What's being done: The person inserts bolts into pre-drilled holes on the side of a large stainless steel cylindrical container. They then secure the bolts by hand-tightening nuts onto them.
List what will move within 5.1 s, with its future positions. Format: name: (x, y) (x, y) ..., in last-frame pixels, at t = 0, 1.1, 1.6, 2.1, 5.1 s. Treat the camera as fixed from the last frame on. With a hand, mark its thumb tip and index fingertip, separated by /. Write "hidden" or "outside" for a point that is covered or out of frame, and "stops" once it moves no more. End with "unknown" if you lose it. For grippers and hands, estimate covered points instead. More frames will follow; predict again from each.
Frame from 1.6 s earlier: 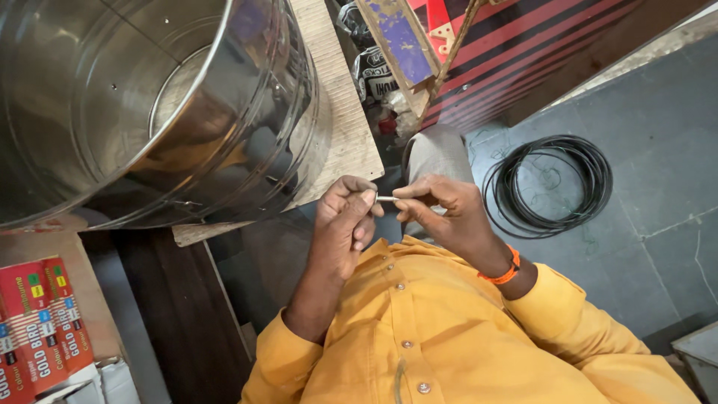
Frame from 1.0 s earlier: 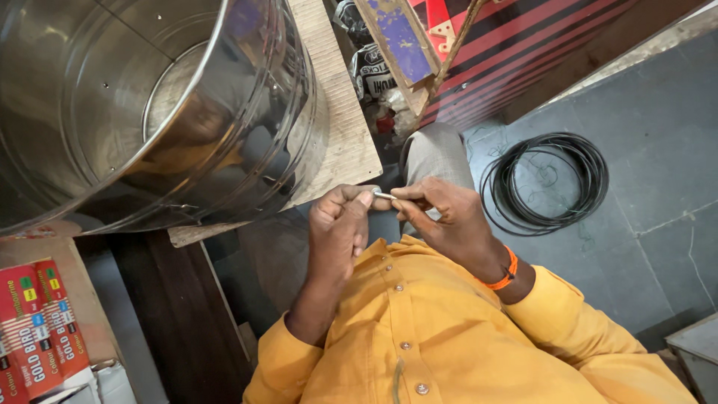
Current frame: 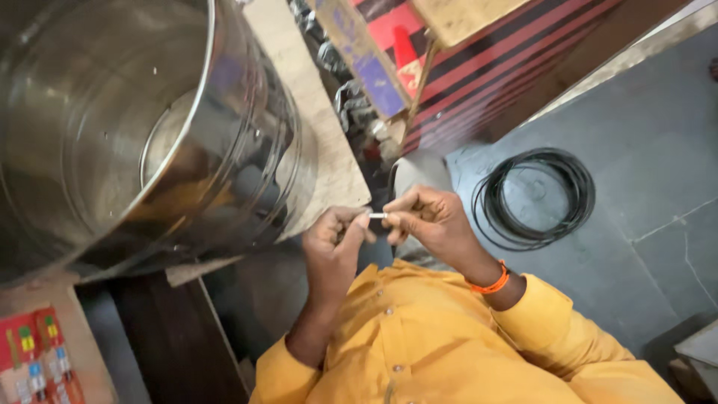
silver eye bolt: (378, 215) hidden (462, 138) (397, 201) (347, 226)
left hand: (365, 218)/(368, 216) outside (393, 180)/(398, 163) (353, 183)/(351, 191) (340, 220)/(340, 223)
right hand: (397, 216)/(392, 211) outside (433, 144)/(443, 134) (397, 202)/(377, 182) unknown

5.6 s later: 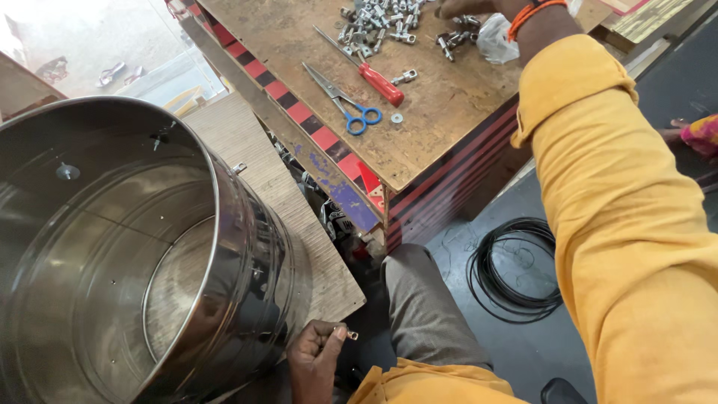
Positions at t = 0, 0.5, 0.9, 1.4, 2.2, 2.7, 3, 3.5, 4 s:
silver eye bolt: (349, 334) (356, 336) (353, 334) (349, 331) (272, 268) (255, 269) stops
flat metal washer: hidden hidden (349, 340) (329, 327) (162, 296) hidden hidden hidden hidden
left hand: (340, 329)/(342, 333) (356, 331)/(355, 337) (365, 342)/(358, 347) (340, 322)/(338, 339) (156, 316)/(152, 311) (231, 270)/(225, 260) (241, 274)/(246, 250) (244, 270)/(247, 252) (243, 274)/(241, 256)

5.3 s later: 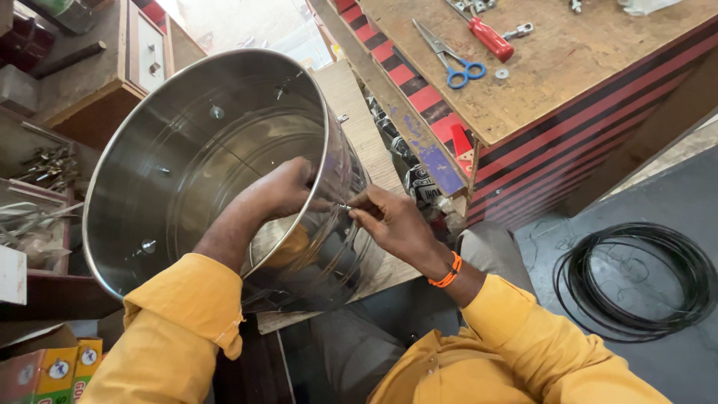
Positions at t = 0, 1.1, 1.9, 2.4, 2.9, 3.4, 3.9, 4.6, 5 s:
left hand: (329, 210)/(325, 193) (336, 211)/(331, 190) (337, 199)/(335, 190) (339, 199)/(341, 188) (338, 202)/(343, 189) (340, 209)/(347, 189) (343, 203)/(345, 187) (335, 198)/(330, 189) (334, 197)/(328, 190)
right hand: (352, 212)/(354, 204) (353, 211)/(352, 204) (357, 217)/(355, 199) (349, 204)/(358, 226) (348, 207)/(361, 217) (351, 224)/(363, 203) (352, 213)/(367, 205) stops

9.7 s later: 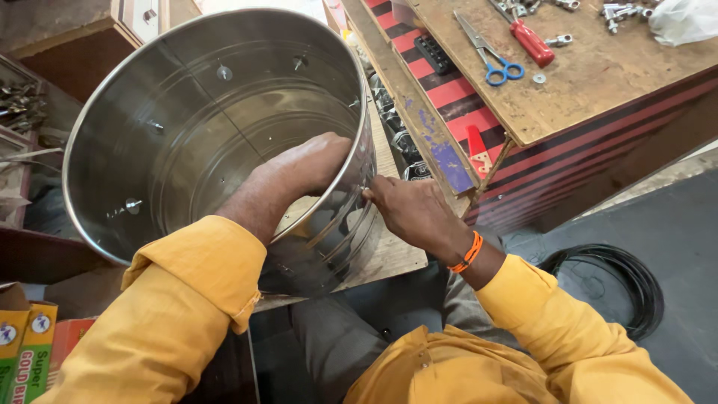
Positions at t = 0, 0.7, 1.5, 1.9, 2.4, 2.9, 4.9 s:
large stainless steel cylinder: (221, 151) (221, 151) (221, 151) (221, 151) (221, 151) (236, 153) (220, 157)
silver eye bolt: (365, 191) (368, 185) (363, 190) (365, 188) (372, 119) stops
left hand: (357, 177)/(351, 168) (349, 176)/(349, 171) (353, 185)/(347, 171) (353, 184)/(347, 172) (267, 178)/(255, 157) (222, 266)/(205, 258) (348, 324)/(346, 311)
right hand: (365, 194)/(382, 194) (375, 180)/(378, 191) (364, 190)/(380, 200) (371, 177)/(378, 204) (438, 233)/(429, 249) (513, 220)/(495, 232) unknown

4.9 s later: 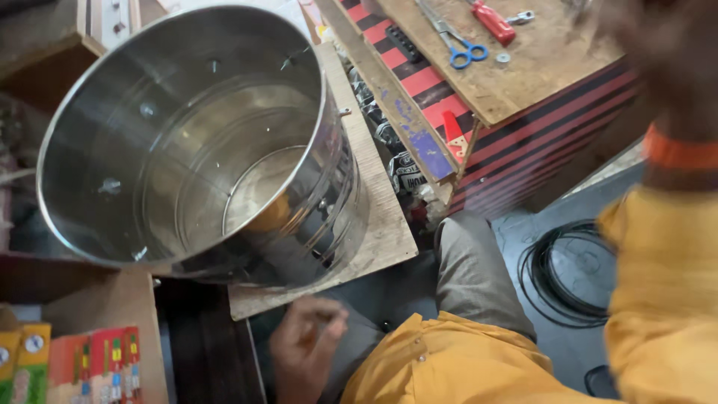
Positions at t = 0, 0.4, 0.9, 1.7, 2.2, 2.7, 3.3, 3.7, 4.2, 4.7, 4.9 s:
silver eye bolt: hidden (391, 290) (390, 309) (391, 300) (400, 294) (395, 296) (394, 295) (396, 295) (397, 295) (396, 299) (403, 293)
left hand: (341, 323)/(338, 310) (387, 308)/(382, 289) (392, 313)/(386, 306) (390, 306)/(385, 299) (394, 302)/(394, 302) (384, 293)/(390, 310) (383, 294)/(389, 310) (383, 295)/(388, 310) (388, 290)/(391, 311) (387, 288)/(394, 308) (390, 292)/(391, 303)

